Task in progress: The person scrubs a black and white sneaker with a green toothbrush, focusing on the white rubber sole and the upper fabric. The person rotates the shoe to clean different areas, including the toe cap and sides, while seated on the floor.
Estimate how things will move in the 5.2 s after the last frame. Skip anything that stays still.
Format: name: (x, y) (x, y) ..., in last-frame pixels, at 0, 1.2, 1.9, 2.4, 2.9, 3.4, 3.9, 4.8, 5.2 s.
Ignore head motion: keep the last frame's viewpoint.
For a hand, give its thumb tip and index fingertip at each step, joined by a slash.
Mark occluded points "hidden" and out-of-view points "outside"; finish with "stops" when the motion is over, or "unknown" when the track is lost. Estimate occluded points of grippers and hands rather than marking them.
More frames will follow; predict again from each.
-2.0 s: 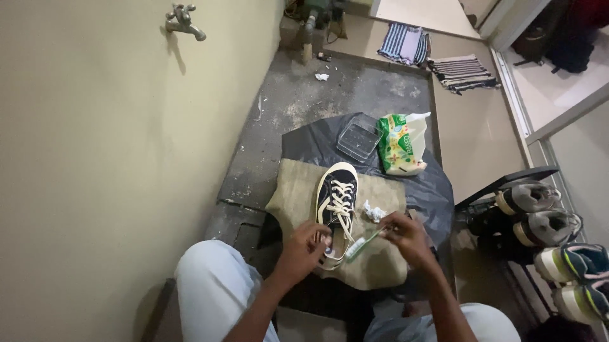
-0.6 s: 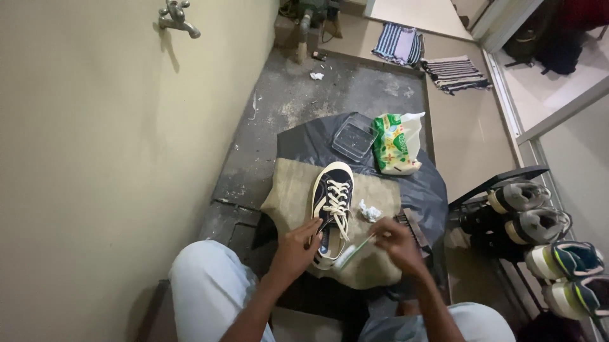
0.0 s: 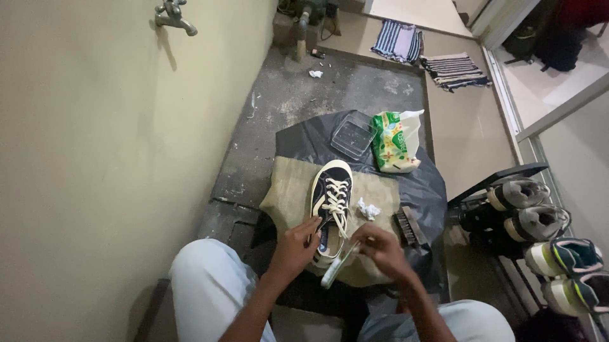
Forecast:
green toothbrush: (340, 266) (350, 251) (358, 245) (361, 241) (361, 242) (356, 247) (342, 259) (345, 257) (353, 249)
right hand: (359, 247)/(353, 244) (370, 243)/(365, 236) (377, 235)/(372, 230) (378, 231)/(377, 230) (379, 235)/(376, 229) (374, 238)/(370, 230) (367, 247)/(359, 239) (368, 247)/(364, 240) (372, 240)/(369, 232)

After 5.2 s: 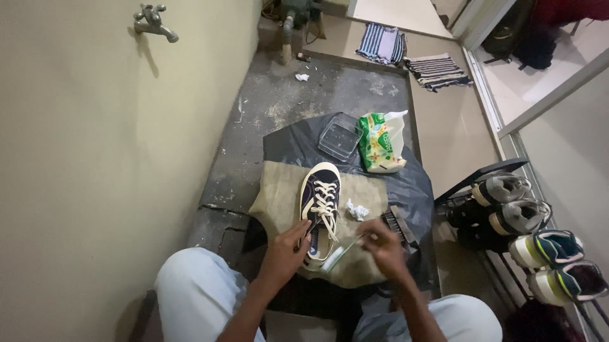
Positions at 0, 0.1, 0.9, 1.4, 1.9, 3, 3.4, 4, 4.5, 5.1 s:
green toothbrush: (343, 252) (331, 263) (355, 214) (346, 207) (338, 219) (338, 206) (338, 196) (338, 194) (340, 222) (341, 195)
left hand: (310, 238)/(310, 219) (310, 238)/(310, 220) (320, 233)/(344, 211) (321, 226)/(330, 222) (300, 201)/(296, 200) (316, 232)/(318, 201) (318, 236)/(317, 202) (325, 230)/(317, 199) (326, 229)/(318, 198) (320, 231)/(315, 200)
right hand: (362, 241)/(358, 234) (348, 250)/(347, 244) (362, 227)/(364, 225) (348, 215)/(350, 210) (336, 235)/(336, 234) (337, 219)/(339, 221) (337, 211)/(339, 206) (337, 209)/(338, 207) (338, 239)/(339, 235) (340, 210)/(341, 206)

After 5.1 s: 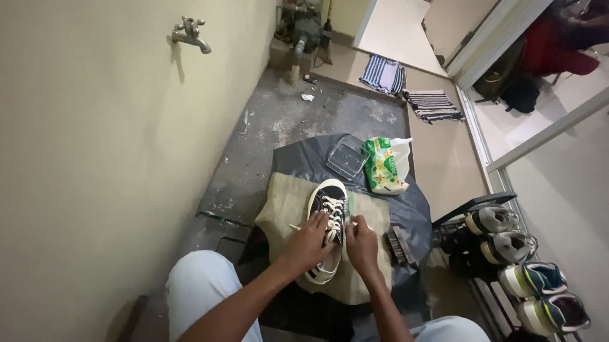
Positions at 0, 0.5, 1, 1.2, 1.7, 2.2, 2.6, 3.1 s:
green toothbrush: (351, 211) (347, 258) (348, 224) (346, 259) (348, 222) (344, 265) stops
right hand: (349, 225)/(350, 222) (350, 277)/(348, 274) (345, 239)/(346, 236) (345, 280)/(346, 271) (351, 235)/(348, 231) (346, 284)/(345, 280) (343, 286)/(344, 278) (341, 280)/(343, 277)

